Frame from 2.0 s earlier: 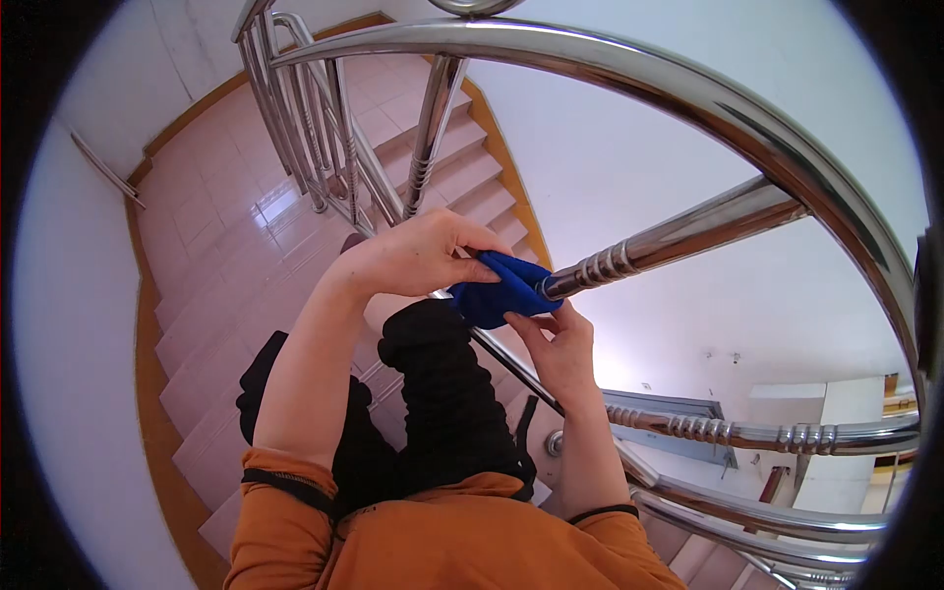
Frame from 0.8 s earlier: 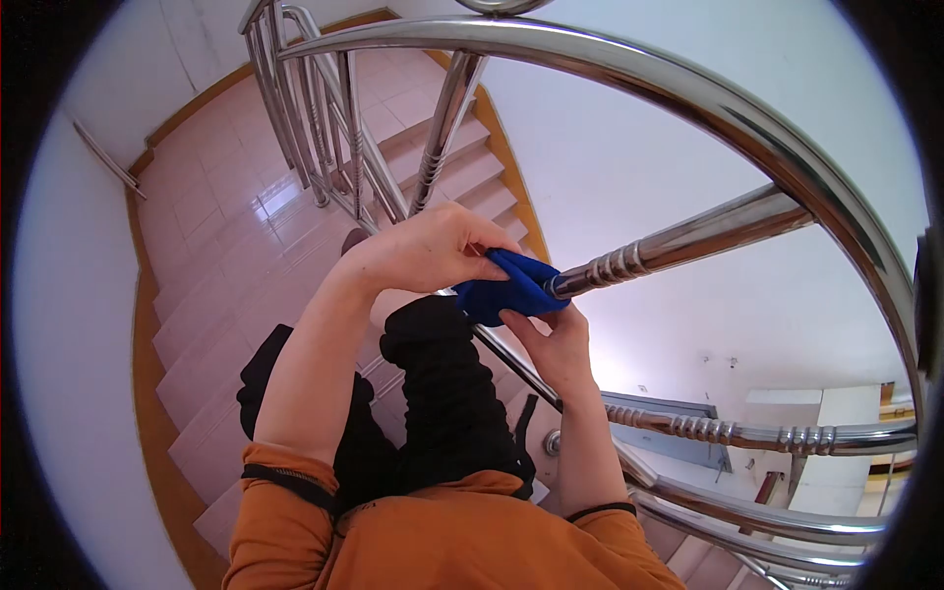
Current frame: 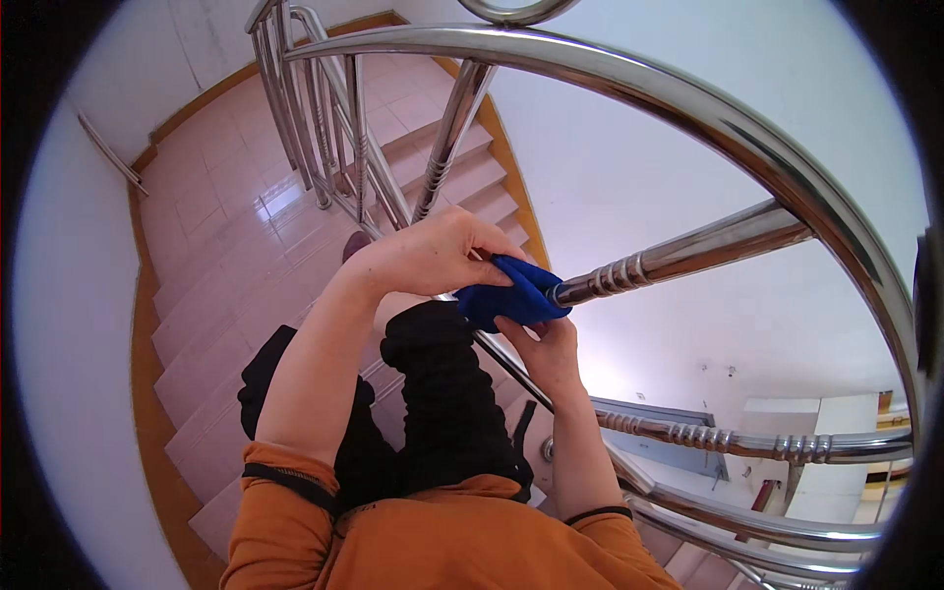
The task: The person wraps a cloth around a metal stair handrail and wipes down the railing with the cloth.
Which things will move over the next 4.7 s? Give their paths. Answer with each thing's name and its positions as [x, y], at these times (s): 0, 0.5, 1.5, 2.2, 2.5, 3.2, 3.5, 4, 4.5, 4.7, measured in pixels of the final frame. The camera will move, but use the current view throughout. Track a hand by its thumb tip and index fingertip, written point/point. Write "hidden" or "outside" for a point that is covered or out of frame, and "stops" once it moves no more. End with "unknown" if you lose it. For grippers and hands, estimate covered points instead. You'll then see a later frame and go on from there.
blue cloth: [513, 296] [511, 297] [515, 297] [519, 299] [524, 305] [542, 329] [541, 352] [540, 354] [534, 346] [529, 343]
left hand: [501, 282]/[521, 265] [501, 283]/[520, 267] [506, 278]/[527, 259] [518, 283]/[543, 259] [525, 290]/[544, 270] [539, 301]/[557, 269] [538, 332]/[555, 277] [499, 376]/[564, 283] [472, 322]/[548, 272] [500, 354]/[557, 295]
right hand: [499, 323]/[515, 294] [523, 315]/[546, 279] [544, 316]/[562, 283] [554, 318]/[569, 294] [564, 320]/[577, 298] [584, 336]/[597, 315] [593, 360]/[608, 331] [600, 377]/[609, 343] [620, 366]/[620, 325] [616, 361]/[617, 320]

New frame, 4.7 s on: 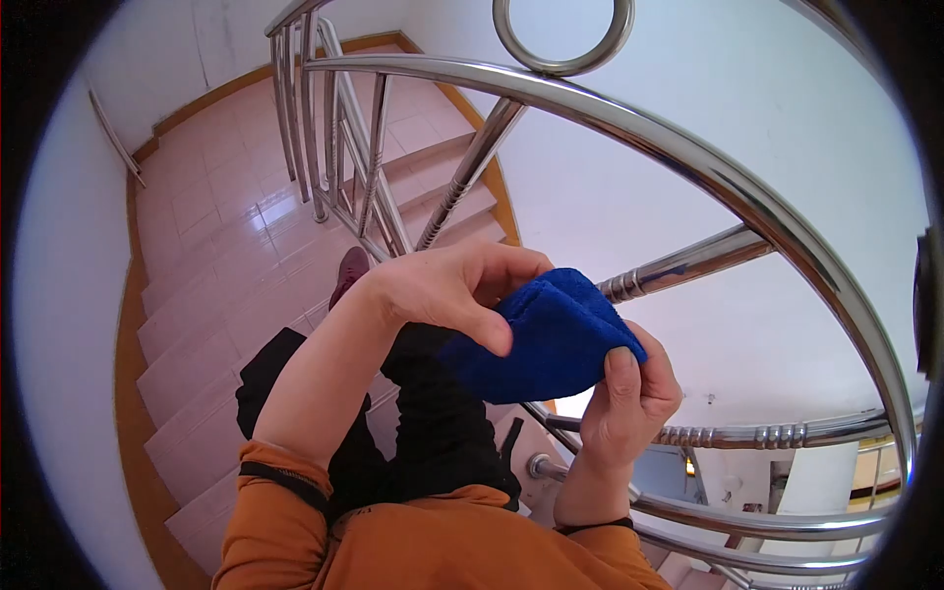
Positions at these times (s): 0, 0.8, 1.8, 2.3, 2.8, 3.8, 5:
blue cloth: [547, 339] [504, 255] [469, 169] [473, 163] [489, 155] [509, 176] [484, 143]
left hand: [531, 342]/[572, 300] [491, 291]/[511, 231] [392, 119]/[389, 106] [425, 109]/[424, 98] [493, 165]/[479, 109] [505, 164]/[503, 123] [499, 159]/[493, 109]
right hand: [621, 355]/[619, 324] [505, 282]/[512, 248] [524, 190]/[521, 188] [532, 162]/[521, 161] [525, 157]/[511, 157] [563, 165]/[557, 159] [507, 113]/[495, 105]

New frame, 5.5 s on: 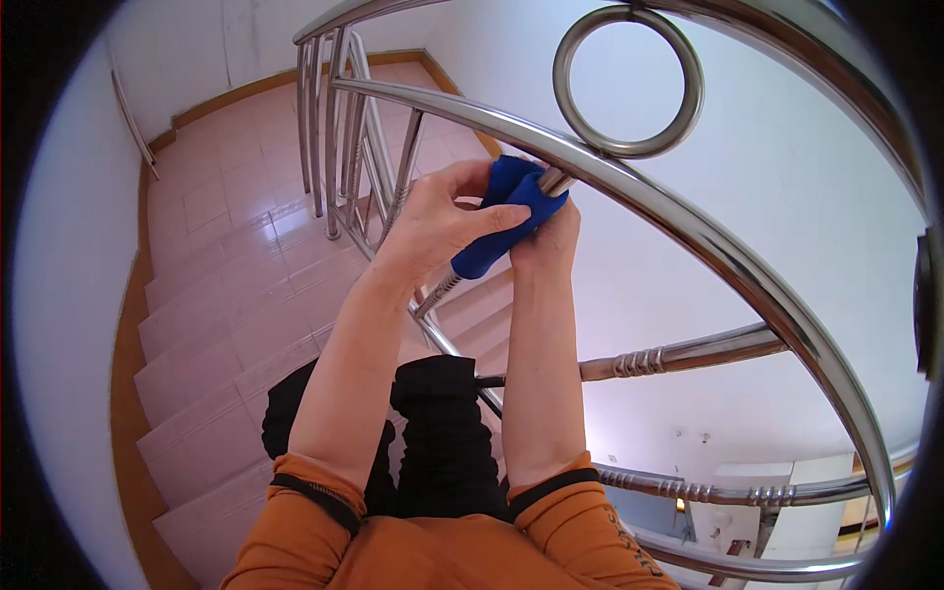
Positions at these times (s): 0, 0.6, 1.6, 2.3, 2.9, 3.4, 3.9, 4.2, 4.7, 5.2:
blue cloth: [510, 208] [504, 218] [517, 203] [501, 213] [473, 238] [500, 216] [486, 227] stops
left hand: [526, 214]/[512, 174] [484, 178]/[501, 173] [534, 240]/[505, 189] [521, 250]/[505, 204] [498, 271]/[484, 250] [524, 246]/[503, 208] [511, 260]/[490, 214] [511, 261]/[491, 215] [511, 262]/[496, 217] [510, 258]/[494, 226]
right hand: [552, 170]/[536, 164] [551, 202]/[543, 192] [706, 412]/[707, 394] [713, 320]/[714, 306] [705, 319]/[711, 307] [704, 317]/[713, 302] unknown

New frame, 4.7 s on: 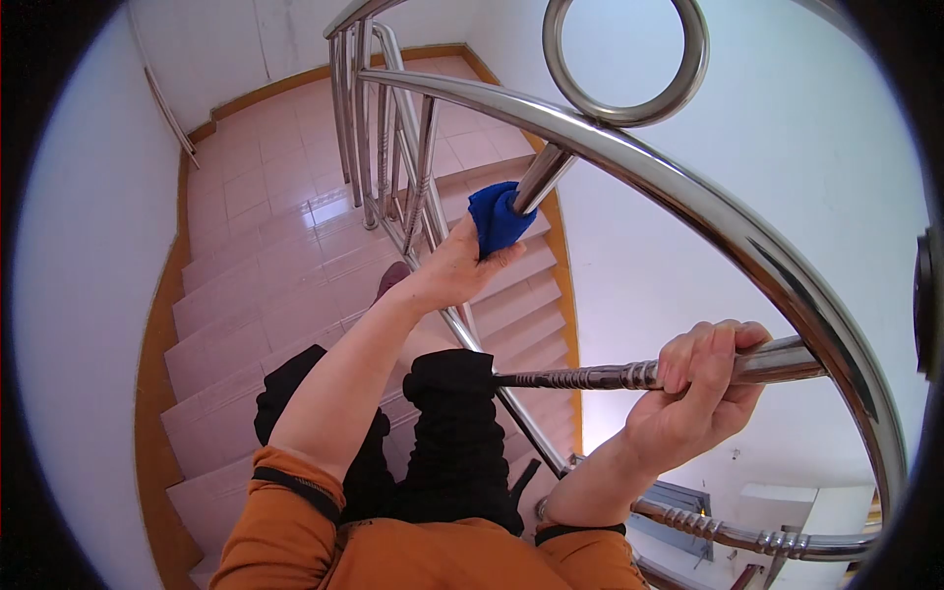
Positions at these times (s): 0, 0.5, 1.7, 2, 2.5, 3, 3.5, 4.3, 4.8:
left hand: [521, 253]/[508, 206] [520, 249]/[506, 215] [519, 253]/[505, 219] [522, 247]/[509, 212] [528, 246]/[513, 197] [525, 252]/[508, 204] [526, 249]/[508, 224] [520, 253]/[499, 236] [520, 257]/[503, 225]

